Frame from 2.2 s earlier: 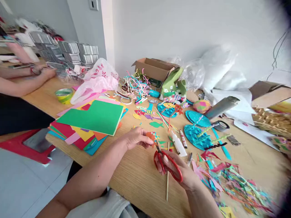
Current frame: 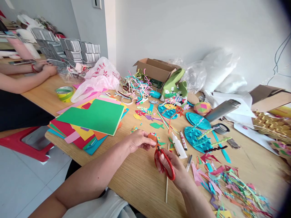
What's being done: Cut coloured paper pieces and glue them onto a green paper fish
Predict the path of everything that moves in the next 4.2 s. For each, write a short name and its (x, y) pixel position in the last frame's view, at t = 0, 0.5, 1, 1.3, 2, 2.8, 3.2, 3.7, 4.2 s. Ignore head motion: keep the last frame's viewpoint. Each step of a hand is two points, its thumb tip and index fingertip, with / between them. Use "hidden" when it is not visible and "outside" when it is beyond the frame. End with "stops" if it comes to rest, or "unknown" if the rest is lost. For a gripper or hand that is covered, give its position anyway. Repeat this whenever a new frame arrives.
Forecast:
red-handled scissors: (161, 156) (161, 156) (162, 156) (161, 156) (173, 152) (174, 150) (164, 155) stops
small orange paper piece: (152, 139) (153, 139) (153, 139) (152, 137) (156, 144) (157, 154) (153, 140) stops
left hand: (158, 144)/(155, 144) (159, 145)/(155, 144) (159, 144)/(156, 144) (159, 142)/(156, 142) (162, 150)/(160, 148) (162, 154)/(159, 152) (158, 136)/(155, 136) (159, 137)/(156, 137) (160, 138)/(157, 138)
right hand: (158, 155)/(158, 162) (158, 154)/(158, 164) (159, 155)/(158, 162) (158, 155)/(158, 161) (161, 152)/(165, 148) (166, 148)/(166, 148) (156, 154)/(160, 156) (154, 155)/(159, 157) (156, 155)/(158, 158)

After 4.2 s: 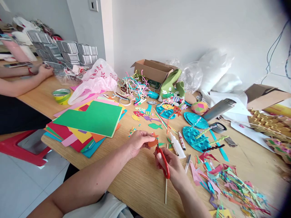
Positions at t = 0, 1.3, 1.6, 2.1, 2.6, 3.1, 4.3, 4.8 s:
right hand: (154, 156)/(157, 159) (156, 155)/(157, 158) (156, 155)/(157, 158) (156, 154)/(157, 158) (156, 154)/(157, 159) (156, 154)/(157, 159) (157, 155)/(155, 160) (160, 151)/(154, 157)

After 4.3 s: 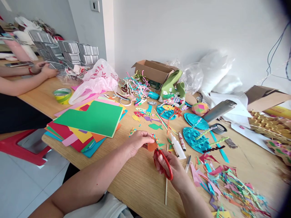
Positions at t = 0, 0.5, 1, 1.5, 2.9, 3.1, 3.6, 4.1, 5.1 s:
red-handled scissors: (161, 158) (161, 158) (161, 157) (161, 157) (162, 157) (162, 157) (161, 156) (161, 157) (174, 151)
small orange paper piece: (152, 146) (157, 146) (157, 147) stops
right hand: (157, 156)/(155, 161) (161, 152)/(154, 158) (157, 153)/(155, 158) (157, 154)/(155, 157) (162, 151)/(156, 159) (162, 151)/(156, 159) (162, 151)/(155, 158) (162, 151)/(154, 158) (165, 148)/(165, 150)

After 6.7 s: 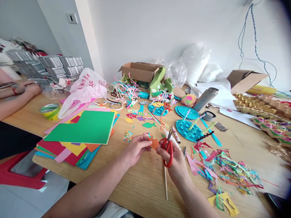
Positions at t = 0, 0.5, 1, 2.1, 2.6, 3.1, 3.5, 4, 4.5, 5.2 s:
red-handled scissors: (167, 147) (165, 149) (166, 148) (155, 156) stops
small orange paper piece: (154, 144) (152, 148) (153, 153) (145, 140) (147, 141) stops
left hand: (154, 142)/(151, 142) (153, 148)/(153, 138) (160, 153)/(157, 149) (149, 139)/(145, 137) (150, 141)/(147, 138) stops
right hand: (157, 148)/(161, 144) (154, 150)/(160, 147) (156, 146)/(161, 145) (150, 153)/(152, 159) (150, 152)/(152, 159) (151, 152)/(152, 159) (151, 151)/(152, 159) stops

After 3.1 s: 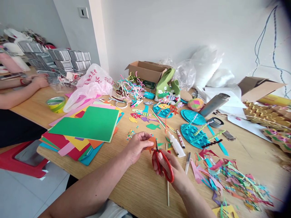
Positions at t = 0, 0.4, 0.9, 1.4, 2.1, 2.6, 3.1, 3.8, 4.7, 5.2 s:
red-handled scissors: (160, 159) (160, 159) (160, 159) (160, 158) (160, 158) (160, 158) (160, 158) (160, 158) (164, 156) (175, 153)
small orange paper piece: (152, 143) (153, 143) (153, 143) (153, 144) (152, 144) (152, 144) (152, 144) (152, 144) (153, 143) (161, 152)
left hand: (156, 144)/(152, 139) (156, 144)/(152, 139) (156, 144)/(152, 138) (157, 144)/(153, 140) (157, 144)/(152, 140) (157, 144)/(152, 140) (157, 144)/(153, 140) (157, 144)/(152, 139) (156, 143)/(152, 139) (156, 147)/(161, 152)
right hand: (156, 155)/(156, 162) (156, 154)/(156, 162) (157, 155)/(156, 161) (159, 152)/(156, 161) (158, 153)/(157, 162) (159, 152)/(154, 160) (157, 153)/(155, 160) (157, 153)/(156, 162) (161, 150)/(158, 160) (166, 150)/(166, 148)

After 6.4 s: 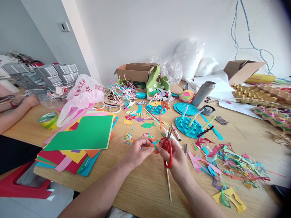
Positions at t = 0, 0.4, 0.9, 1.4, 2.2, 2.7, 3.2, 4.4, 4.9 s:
red-handled scissors: (167, 147) (165, 149) (166, 147) (166, 148) (163, 147) (162, 147) (164, 146) (163, 147) (173, 144)
small orange paper piece: (155, 148) (153, 148) (152, 147) (153, 148) (152, 147) (152, 148) (152, 148) (151, 148) (149, 153)
left hand: (156, 148)/(155, 150) (154, 146)/(153, 148) (151, 145)/(150, 147) (153, 145)/(152, 148) (153, 148)/(152, 150) (152, 146)/(150, 149) (152, 148)/(149, 149) (156, 152)/(149, 154) (150, 151)/(147, 155)
right hand: (157, 147)/(162, 144) (155, 149)/(159, 146) (156, 147)/(161, 145) (154, 150)/(159, 145) (152, 150)/(158, 146) (153, 149)/(158, 147) (153, 149)/(158, 145) (153, 150)/(158, 147) (162, 141)/(167, 140)

